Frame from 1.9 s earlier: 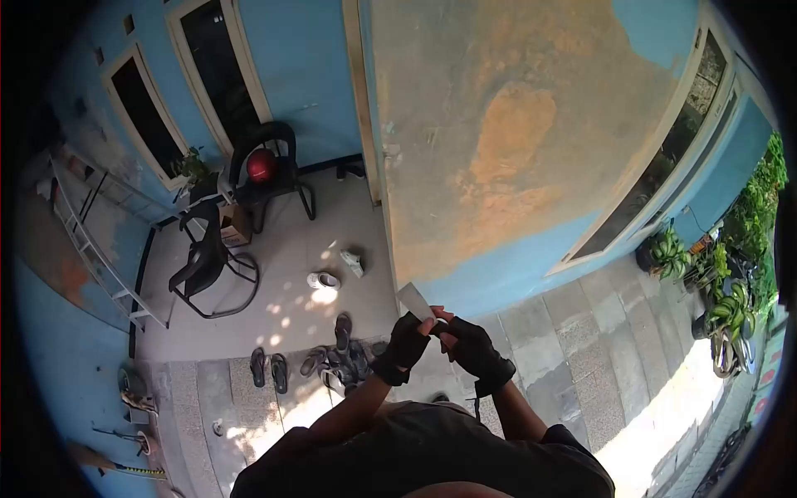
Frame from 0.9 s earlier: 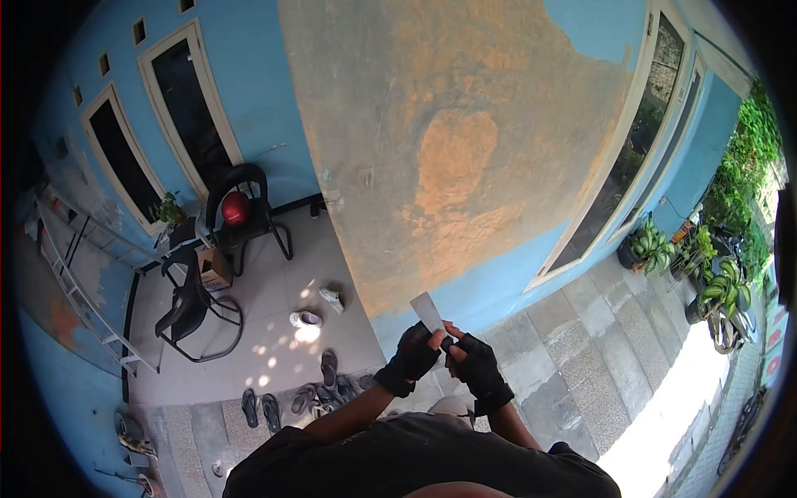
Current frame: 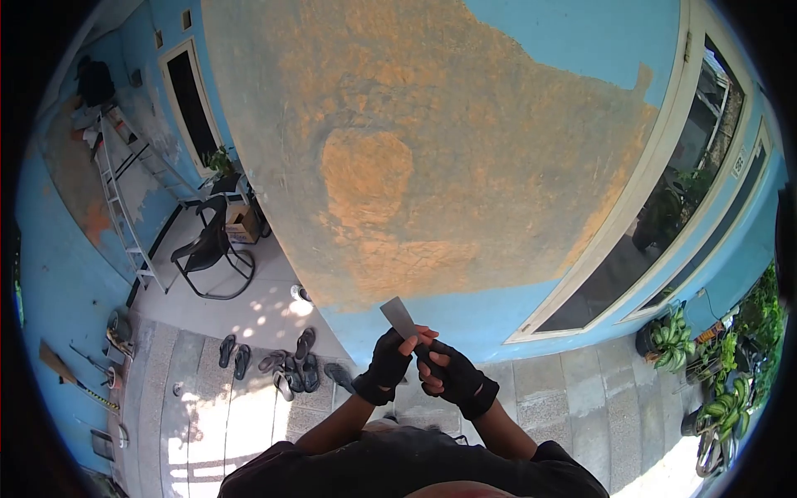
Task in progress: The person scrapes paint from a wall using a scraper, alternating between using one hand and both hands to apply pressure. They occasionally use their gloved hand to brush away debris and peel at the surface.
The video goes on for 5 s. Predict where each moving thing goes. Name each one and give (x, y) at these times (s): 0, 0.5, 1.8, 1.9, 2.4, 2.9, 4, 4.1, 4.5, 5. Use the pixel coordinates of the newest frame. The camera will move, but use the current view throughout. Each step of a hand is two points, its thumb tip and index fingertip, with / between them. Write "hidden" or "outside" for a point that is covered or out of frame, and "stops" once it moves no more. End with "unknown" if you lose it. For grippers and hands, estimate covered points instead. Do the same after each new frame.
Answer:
metal paint scraper with black handle: (411, 334) (436, 332) (531, 114) (521, 103) (501, 79) (560, 117) (576, 100) (577, 101) (577, 100) (576, 94)
left hand: (415, 339)/(427, 335) (431, 335)/(443, 332) (520, 79)/(530, 95) (505, 65)/(515, 80) (491, 43)/(501, 64) (554, 87)/(551, 111) (563, 50)/(556, 50) (560, 41)/(549, 42) (555, 37)/(539, 40) (541, 41)/(540, 20)
right hand: (436, 353)/(414, 337) (454, 353)/(434, 339) (549, 122)/(554, 115) (544, 109)/(550, 105) (521, 84)/(530, 89) (576, 131)/(567, 127) (578, 124)/(571, 98) (580, 122)/(573, 96) (579, 121)/(571, 94) (588, 116)/(579, 95)

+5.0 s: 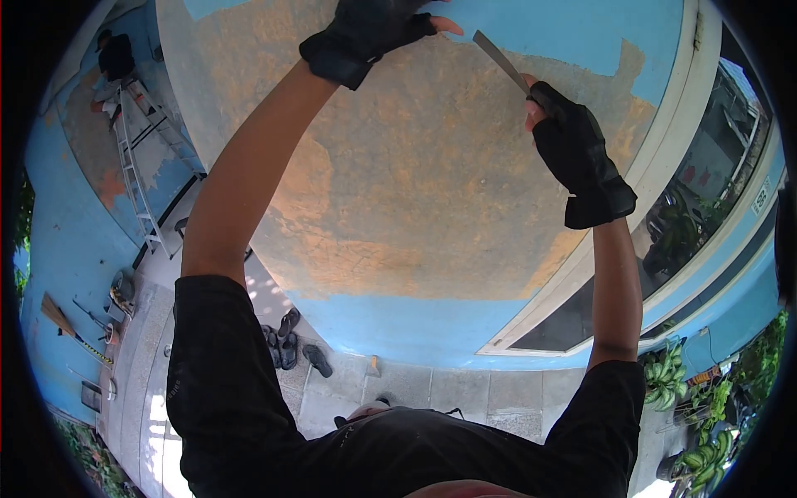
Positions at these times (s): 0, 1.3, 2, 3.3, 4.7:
metal paint scraper with black handle: (519, 81) (516, 16) (493, 16) (427, 9) (514, 81)
left hand: (454, 16)/outside (449, 6)/outside (459, 14)/(445, 2) (378, 11)/(367, 4) (435, 101)/(439, 95)
right hand: (532, 109)/(527, 83) (541, 27)/(529, 5) (528, 35)/(525, 18) (499, 14)/(497, 5) (517, 105)/(517, 84)

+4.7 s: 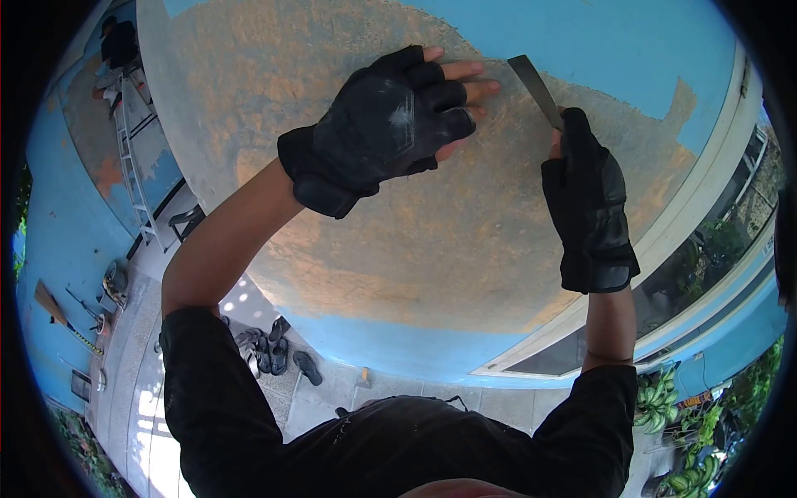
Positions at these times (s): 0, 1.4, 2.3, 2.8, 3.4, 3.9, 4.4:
metal paint scraper with black handle: (552, 115) (534, 76) (521, 56) (582, 185) (516, 243) (508, 141) (500, 139)
left hand: (451, 132)/(457, 125) (498, 32)/(495, 13) (477, 10)/outside (444, 294)/(469, 270) (516, 174)/(523, 191) (485, 82)/(511, 113) (487, 79)/(497, 105)
right hand: (552, 144)/(555, 119) (539, 116)/(542, 87) (528, 103)/(533, 74) (572, 197)/(568, 184) (528, 287)/(505, 229) (525, 180)/(523, 173) (514, 170)/(519, 156)

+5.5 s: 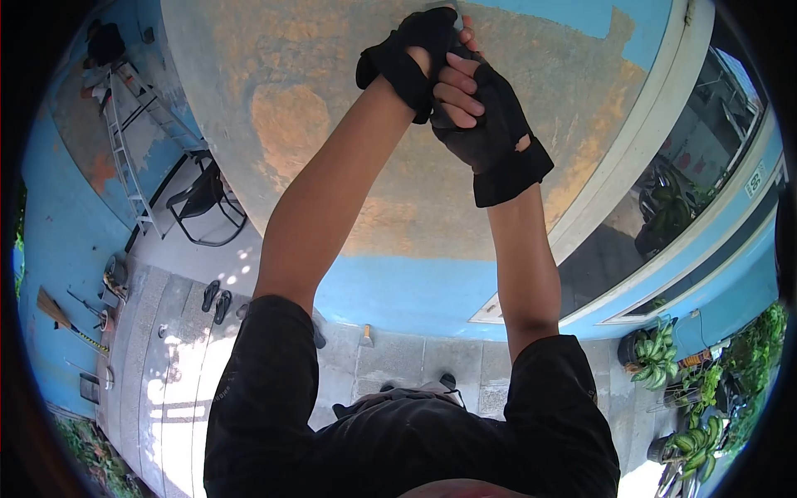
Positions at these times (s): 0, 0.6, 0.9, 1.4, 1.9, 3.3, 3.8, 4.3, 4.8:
metal paint scraper with black handle: (457, 45) (489, 54) (499, 54) (493, 46) (493, 42) (492, 45) (486, 47) (479, 43) (476, 38)
left hand: (453, 10)/(468, 25) (472, 16)/(493, 31) (472, 15)/(495, 29) (470, 16)/(481, 33) (474, 15)/(479, 32) (483, 23)/(480, 41) (459, 18)/(469, 35) (457, 17)/(473, 30) (449, 9)/(462, 24)
right hand: (457, 60)/(468, 51) (498, 66)/(506, 54) (512, 65)/(519, 52) (508, 56)/(511, 41) (509, 58)/(517, 49) (491, 56)/(502, 44) (495, 64)/(508, 56) (485, 58)/(499, 49) (487, 54)/(499, 42)

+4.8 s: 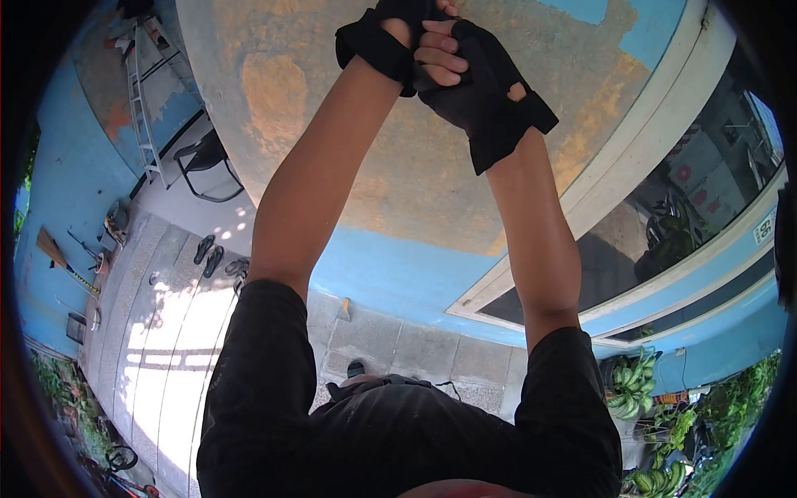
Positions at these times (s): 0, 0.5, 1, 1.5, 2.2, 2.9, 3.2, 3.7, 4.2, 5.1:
metal paint scraper with black handle: (435, 11) (431, 18) (431, 5) (430, 12) (441, 23) (428, 14) (420, 1) (430, 13) (420, 0) (423, 16)
left hand: outside outside/(431, 16) outside/(430, 1) outside/(428, 7) outside outside outside outside outside outside
right hand: (432, 24)/(448, 12) (425, 33)/(446, 22) (426, 25)/(444, 14) (425, 34)/(440, 18) (436, 35)/(454, 20) (424, 35)/(444, 20) (420, 21)/(436, 8) (420, 33)/(442, 15) (415, 22)/(435, 6) (421, 28)/(436, 15)

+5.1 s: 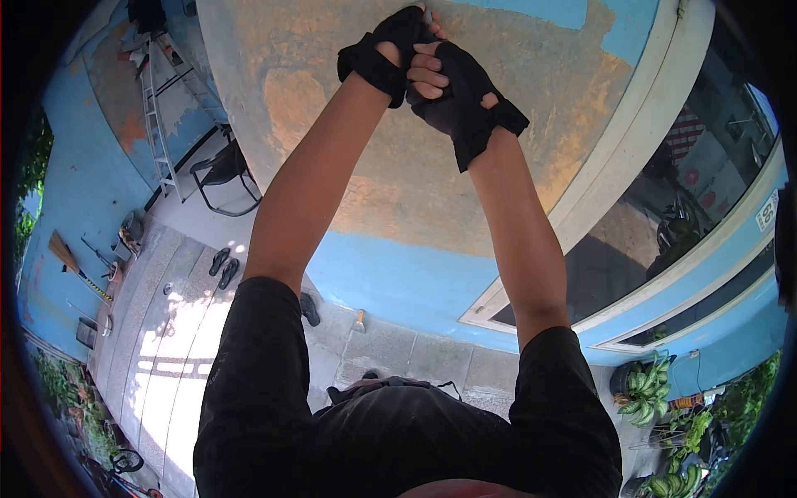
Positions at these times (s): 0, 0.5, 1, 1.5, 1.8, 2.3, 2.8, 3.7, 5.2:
metal paint scraper with black handle: (426, 34) (443, 30) (434, 50) (421, 195) (444, 256) (450, 307) (443, 319) (424, 332) (480, 56)
left hand: (415, 8)/(430, 16) (384, 107)/(400, 115) (352, 167)/(389, 176) (356, 245)/(406, 241) (402, 285)/(452, 277) (422, 322)/(456, 323) (403, 344)/(445, 346) (421, 331)/(435, 323) (459, 24)/(484, 46)
right hand: (425, 44)/(436, 33) (450, 36)/(452, 51) (438, 47)/(439, 61) (414, 221)/(421, 194) (441, 279)/(444, 256) (451, 325)/(453, 306) (435, 343)/(442, 321) (431, 355)/(438, 325) (491, 78)/(501, 75)

